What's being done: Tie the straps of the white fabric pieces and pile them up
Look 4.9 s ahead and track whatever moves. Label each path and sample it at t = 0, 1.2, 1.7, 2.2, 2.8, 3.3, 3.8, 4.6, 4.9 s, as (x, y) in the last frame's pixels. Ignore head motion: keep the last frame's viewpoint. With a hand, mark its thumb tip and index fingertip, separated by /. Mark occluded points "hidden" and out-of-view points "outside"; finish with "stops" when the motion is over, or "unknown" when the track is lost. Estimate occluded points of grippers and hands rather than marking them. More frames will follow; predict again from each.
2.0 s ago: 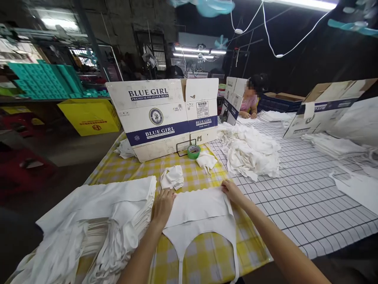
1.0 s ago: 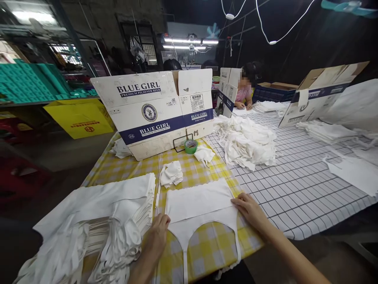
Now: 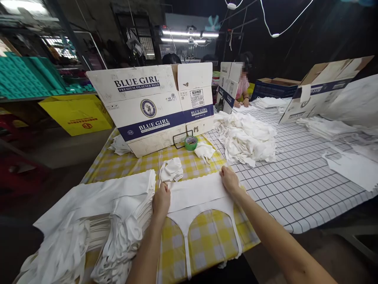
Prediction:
white strappy fabric top: (198, 199) (200, 197) (200, 197) (206, 199) (208, 199) (204, 197) (200, 196) (195, 197) (195, 197)
left hand: (168, 190)/(167, 189) (212, 211)/(212, 194) (227, 213)/(226, 196) (242, 232)/(247, 213) (287, 279)/outside (266, 244)/(263, 254) unknown
right hand: (223, 171)/(222, 172) (244, 256)/(240, 245) (262, 278)/outside outside (299, 279)/(284, 262) (261, 250)/(269, 264) (240, 224)/(234, 220) (228, 197)/(225, 200) (225, 195)/(222, 199)

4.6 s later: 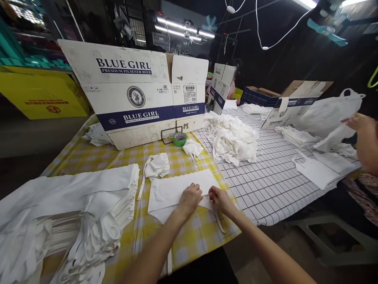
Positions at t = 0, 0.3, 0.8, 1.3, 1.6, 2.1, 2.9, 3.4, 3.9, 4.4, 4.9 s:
white strappy fabric top: (180, 193) (181, 193) (180, 192) (181, 192) (180, 192) (180, 193) (184, 193) (181, 195) (184, 195) (184, 196) (182, 201)
left hand: (202, 196)/(202, 198) (200, 193)/(203, 194) (200, 193)/(203, 194) (200, 193)/(202, 194) (199, 194)/(201, 195) (201, 192)/(204, 187) (203, 194)/(203, 182) (166, 218)/(166, 200) (172, 222)/(174, 203) unknown
right hand: (213, 194)/(210, 197) (210, 192)/(207, 195) (208, 190)/(205, 193) (204, 191)/(203, 193) (202, 192)/(201, 195) (214, 201)/(212, 196) (236, 242)/(231, 232) (211, 196)/(210, 184) outside/(175, 278) outside (218, 273)/(222, 279)

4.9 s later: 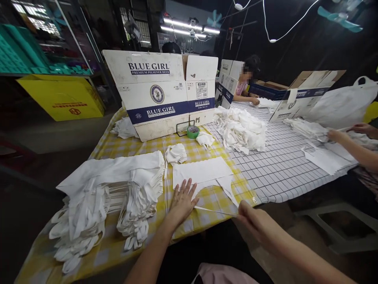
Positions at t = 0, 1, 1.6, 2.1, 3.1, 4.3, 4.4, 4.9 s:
left hand: (197, 198)/(197, 184) (212, 181)/(214, 187) (193, 185)/(194, 181) (193, 180)/(195, 180) (192, 179)/(194, 182) (184, 173)/(185, 172) (179, 169)/(177, 167) (176, 167)/(174, 171)
right hand: (238, 217)/(241, 221) (218, 182)/(209, 175) (205, 181)/(202, 182) (200, 178)/(196, 179) (197, 179)/(193, 180) (213, 225)/(201, 208) (219, 199)/(210, 188) (223, 159)/(224, 161)

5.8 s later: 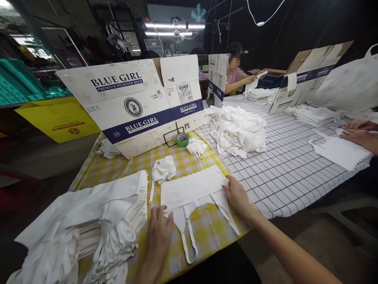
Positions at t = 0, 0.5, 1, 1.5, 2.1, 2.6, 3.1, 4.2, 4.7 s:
left hand: (171, 216)/(169, 210) (187, 262)/(186, 245) (190, 209)/(189, 194) unknown
right hand: (226, 186)/(226, 179) (213, 268)/(208, 264) (201, 259)/(198, 257) (194, 276)/(197, 252) (238, 234)/(237, 232) (245, 228)/(242, 216) (217, 183)/(213, 173) (235, 201)/(231, 193) (247, 240)/(247, 245)

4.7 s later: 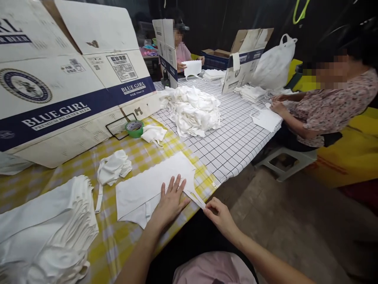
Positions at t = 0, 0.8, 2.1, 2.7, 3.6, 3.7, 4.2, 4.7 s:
left hand: (188, 197)/(187, 180) (148, 211)/(152, 196) unknown
right hand: (206, 208)/(206, 212) (151, 278)/(148, 267) (152, 270)/(153, 268) (166, 273)/(163, 269) (211, 206)/(206, 202) (208, 194)/(202, 189) (190, 177)/(189, 166) (193, 160)/(192, 156)

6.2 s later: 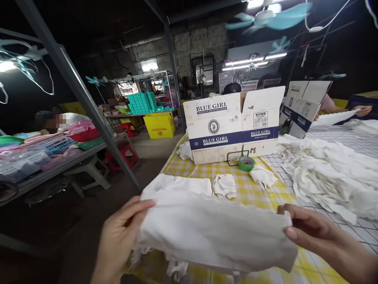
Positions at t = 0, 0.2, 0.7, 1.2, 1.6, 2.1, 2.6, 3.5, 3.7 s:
white strappy fabric top: (217, 231) (166, 212) (179, 189) (181, 185) stops
crumpled white strappy fabric top: (224, 186) (224, 186) (224, 186) (224, 186) (222, 183) (222, 183) (231, 176) (289, 214) (294, 223)
left hand: (144, 211)/(147, 204) (118, 192)/(120, 185) (154, 179)/(161, 174) (168, 182)/(169, 177) (187, 191)/(188, 178) (239, 223)/(238, 205) (241, 186)/(228, 168) (270, 201)/(279, 211) (276, 197)/(278, 199)
right hand: (287, 231)/(288, 228) (228, 205)/(233, 209) (207, 181)/(208, 184) (199, 194)/(195, 185) (225, 189)/(220, 185) (228, 186)/(223, 185) (242, 161)/(235, 160) (309, 183)/(296, 183) (329, 186)/(314, 184)

